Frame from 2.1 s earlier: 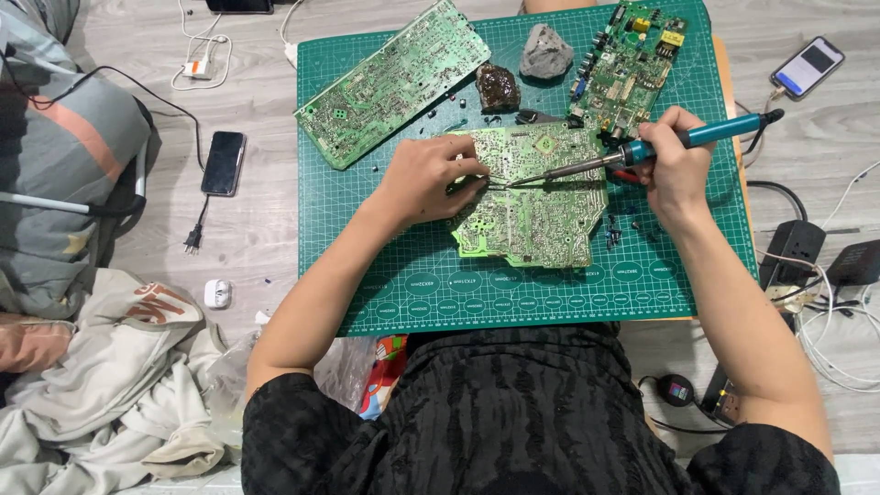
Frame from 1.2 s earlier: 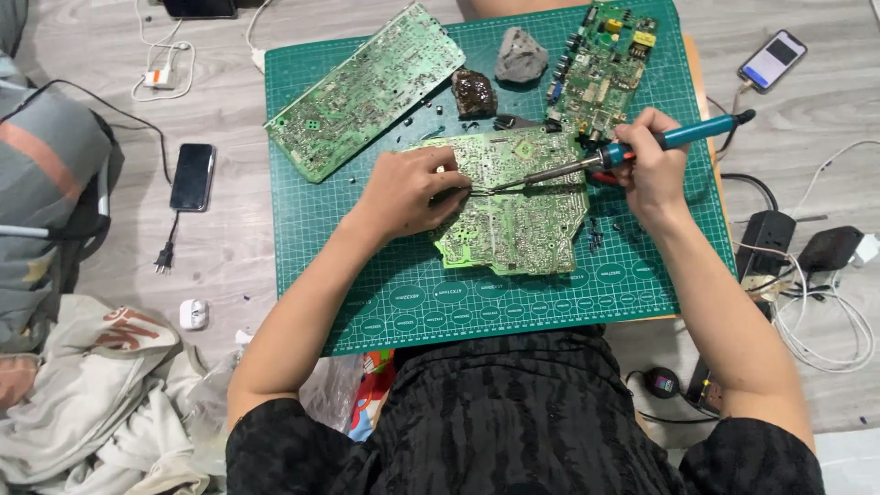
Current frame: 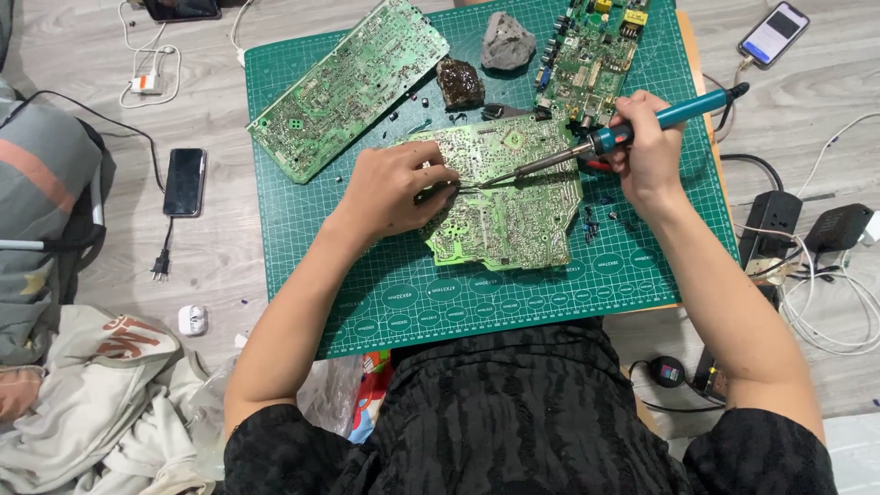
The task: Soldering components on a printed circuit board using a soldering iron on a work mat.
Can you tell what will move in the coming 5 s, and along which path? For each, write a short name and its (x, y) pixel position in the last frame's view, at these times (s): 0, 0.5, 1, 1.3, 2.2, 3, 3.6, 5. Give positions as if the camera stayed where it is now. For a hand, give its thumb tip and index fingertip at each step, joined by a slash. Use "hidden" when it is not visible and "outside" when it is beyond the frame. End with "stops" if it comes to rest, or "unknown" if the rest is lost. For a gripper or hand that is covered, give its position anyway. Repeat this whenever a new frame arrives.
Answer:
right hand: (625, 97)/(623, 127) (623, 100)/(627, 116) (621, 103)/(622, 122) (621, 103)/(625, 121) (624, 101)/(631, 118) (624, 102)/(626, 118) (618, 107)/(622, 128) (611, 117)/(618, 139)

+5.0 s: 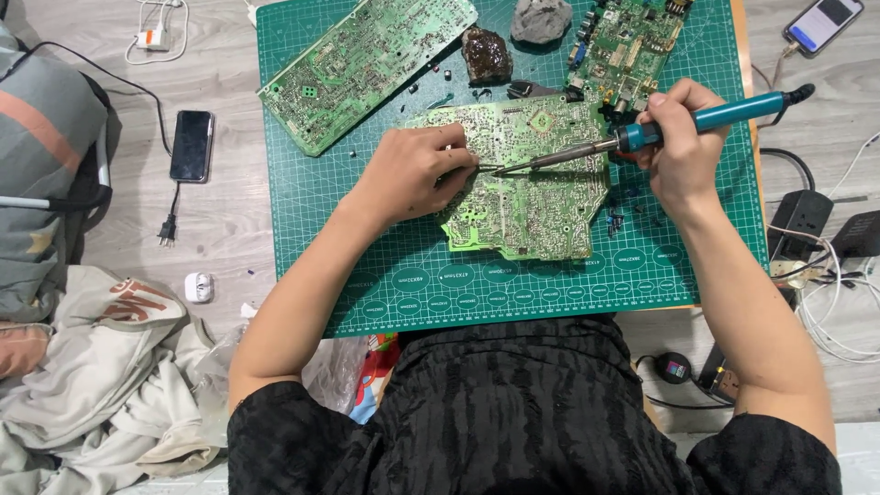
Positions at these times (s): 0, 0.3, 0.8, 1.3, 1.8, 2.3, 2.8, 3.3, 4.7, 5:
teal-handled soldering iron: (643, 135) (649, 138) (672, 130) (660, 135) stops
right hand: (656, 95)/(663, 121) (662, 99)/(669, 122) (696, 91)/(696, 113) (680, 94)/(683, 121) stops

